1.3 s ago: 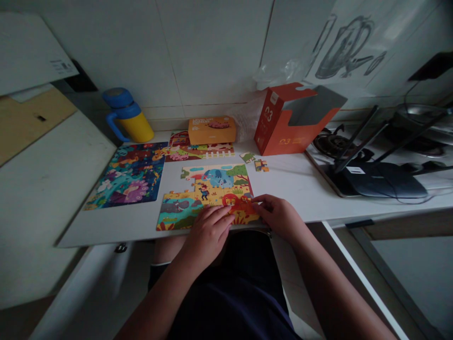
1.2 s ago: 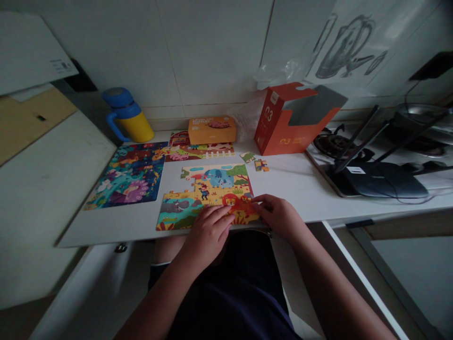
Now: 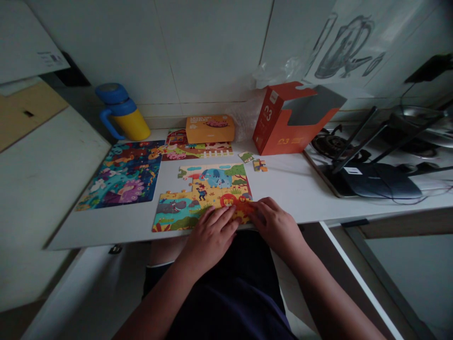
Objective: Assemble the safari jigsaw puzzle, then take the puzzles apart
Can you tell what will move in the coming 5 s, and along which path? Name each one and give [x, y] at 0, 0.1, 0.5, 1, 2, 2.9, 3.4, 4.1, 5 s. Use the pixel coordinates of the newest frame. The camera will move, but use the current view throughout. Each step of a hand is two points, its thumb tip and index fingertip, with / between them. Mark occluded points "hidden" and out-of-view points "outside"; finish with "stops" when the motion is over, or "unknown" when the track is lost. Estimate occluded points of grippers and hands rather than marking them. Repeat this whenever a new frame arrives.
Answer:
yellow and white puzzle piece: [260, 165] [260, 165] [260, 165] [260, 165] [261, 166] [194, 170] [173, 176] [164, 183] [165, 184]
left hand: [233, 233]/[240, 222] [233, 233]/[240, 223] [235, 232]/[243, 217] [238, 233]/[244, 216] [241, 234]/[241, 220] [195, 170]/[194, 163] [175, 176]/[174, 175] [165, 182]/[166, 181] [162, 165]/[159, 164]
right hand: [252, 212]/[249, 205] [250, 213]/[247, 204] [250, 216]/[243, 204] [258, 186]/[256, 182] [261, 175]/[266, 169] [204, 172]/[208, 169] [195, 181]/[197, 181] [196, 184]/[198, 186] [198, 185]/[199, 187]

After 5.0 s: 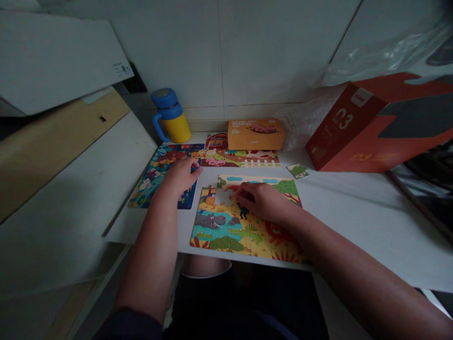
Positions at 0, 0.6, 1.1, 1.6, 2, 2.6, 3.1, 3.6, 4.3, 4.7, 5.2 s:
green treetop corner piece: [297, 171] [297, 171] [297, 171] [297, 171] [297, 171] [297, 171] [297, 171] [297, 170] [297, 171] [298, 168] [247, 180]
orange patterned puzzle piece: hidden [199, 162] [200, 167] [224, 188] [225, 192] [225, 195] stops
left hand: [202, 170]/[199, 169] [200, 164]/[198, 159] [201, 160]/[195, 163] [226, 183]/[224, 178] [225, 191]/[223, 185] [223, 193]/[224, 188] [225, 197]/[224, 191] [224, 195]/[222, 191] [226, 200]/[226, 193] [226, 199]/[225, 192] [233, 183]/[232, 178]
right hand: [240, 199]/[240, 201] [239, 200]/[240, 201] [240, 199]/[240, 201] [239, 196]/[237, 193] [239, 196]/[237, 194] [240, 197]/[238, 195] [250, 185]/[249, 185] [296, 174]/[305, 167] [293, 173]/[307, 162] [294, 172]/[304, 160] [252, 181]/[255, 179]

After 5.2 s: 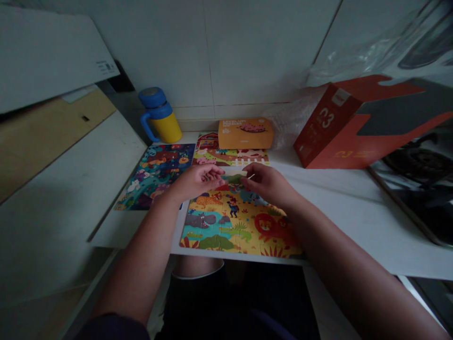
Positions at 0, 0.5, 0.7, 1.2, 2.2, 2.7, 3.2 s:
green treetop corner piece: [236, 178] [207, 176] [203, 177] [203, 178] stops
left hand: [223, 182]/[223, 177] [208, 168]/[209, 170] [201, 169]/[201, 172] [203, 179]/[201, 173] [209, 183]/[206, 177] [200, 174]/[194, 178] [199, 169]/[195, 175]
right hand: [241, 179]/[244, 178] [235, 187]/[236, 186] [236, 189]/[235, 190] [236, 190]/[235, 191] [246, 203]/[244, 184] [275, 181]/[280, 171] [279, 162]/[282, 164]

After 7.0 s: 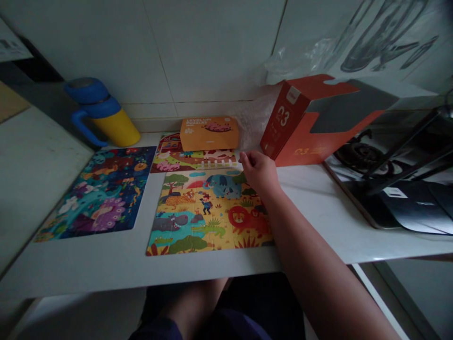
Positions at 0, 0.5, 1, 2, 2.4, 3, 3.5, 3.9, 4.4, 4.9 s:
right hand: [241, 154]/[241, 163] [241, 153]/[242, 163] [245, 158]/[250, 168] [255, 162]/[256, 170] [255, 164]/[257, 170] [257, 163]/[257, 173] [259, 163]/[256, 173] [256, 164]/[257, 173] [256, 164]/[257, 174] [251, 164]/[255, 170]

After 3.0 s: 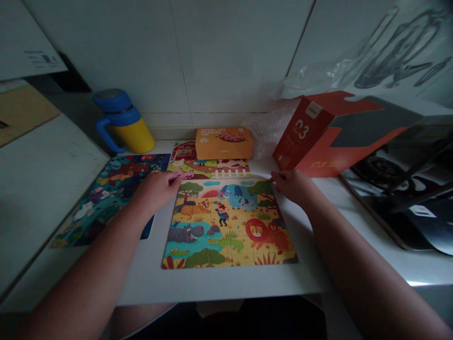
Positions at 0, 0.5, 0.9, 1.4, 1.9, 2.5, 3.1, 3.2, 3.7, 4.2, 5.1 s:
tree and sky corner pieces: [260, 187] [260, 187] [260, 187] [260, 187] [260, 185] [260, 182] [259, 177] [259, 176] [259, 173] [256, 187] [243, 195]
right hand: [272, 174]/[272, 184] [274, 174]/[270, 184] [272, 175]/[271, 184] [271, 175]/[272, 185] [267, 175]/[270, 181] [265, 175]/[269, 171] [267, 170]/[271, 167] [267, 169]/[271, 166] [270, 165]/[273, 164] [260, 184]/[262, 176] [242, 198]/[242, 184]

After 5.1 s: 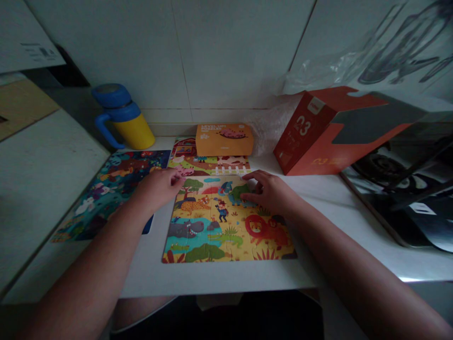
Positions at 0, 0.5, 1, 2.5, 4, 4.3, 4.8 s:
safari jigsaw puzzle: [227, 214] [227, 214] [227, 214] [227, 214] [227, 214] [227, 214] [227, 224]
green treetop corner piece: [192, 183] [192, 183] [192, 183] [190, 173] hidden hidden hidden
tree and sky corner pieces: [243, 191] [242, 190] [246, 190] [244, 190] [248, 178] [248, 180] [244, 183]
left hand: [184, 179]/[182, 178] [185, 179]/[182, 180] [185, 177]/[181, 179] [203, 179]/[198, 175] [211, 179]/[212, 185] [210, 181]/[211, 185] [215, 190]/[208, 183]
right hand: [242, 195]/[242, 180] [243, 197]/[242, 175] [247, 194]/[247, 185] [246, 195]/[245, 187] [248, 176]/[247, 181] [248, 178]/[248, 182] [244, 181]/[243, 184]

